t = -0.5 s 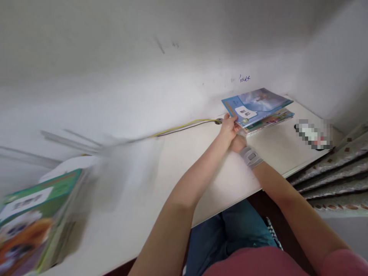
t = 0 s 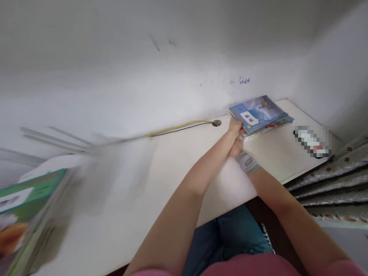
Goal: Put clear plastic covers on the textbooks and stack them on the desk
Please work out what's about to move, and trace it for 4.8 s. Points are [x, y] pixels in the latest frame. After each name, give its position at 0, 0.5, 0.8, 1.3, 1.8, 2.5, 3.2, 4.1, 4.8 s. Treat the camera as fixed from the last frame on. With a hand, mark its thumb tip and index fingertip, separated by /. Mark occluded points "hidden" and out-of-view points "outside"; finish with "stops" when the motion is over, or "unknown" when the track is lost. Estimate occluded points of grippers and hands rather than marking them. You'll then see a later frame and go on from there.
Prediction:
clear plastic book cover: [118, 190] [118, 190] [118, 190] [100, 184] [108, 178] [71, 169] [190, 183] stops
green biology textbook with monkeys: [20, 222] [20, 222] [20, 222] [20, 222] [20, 222] [20, 222] [20, 222] [28, 228] [22, 138]
left hand: [245, 118]/[244, 116] [230, 119]/[228, 113] [148, 169]/[145, 162] [138, 183]/[141, 186] [136, 188]/[136, 189] [67, 204]/[92, 189] [136, 218]/[140, 209] [35, 233]/[21, 231] outside

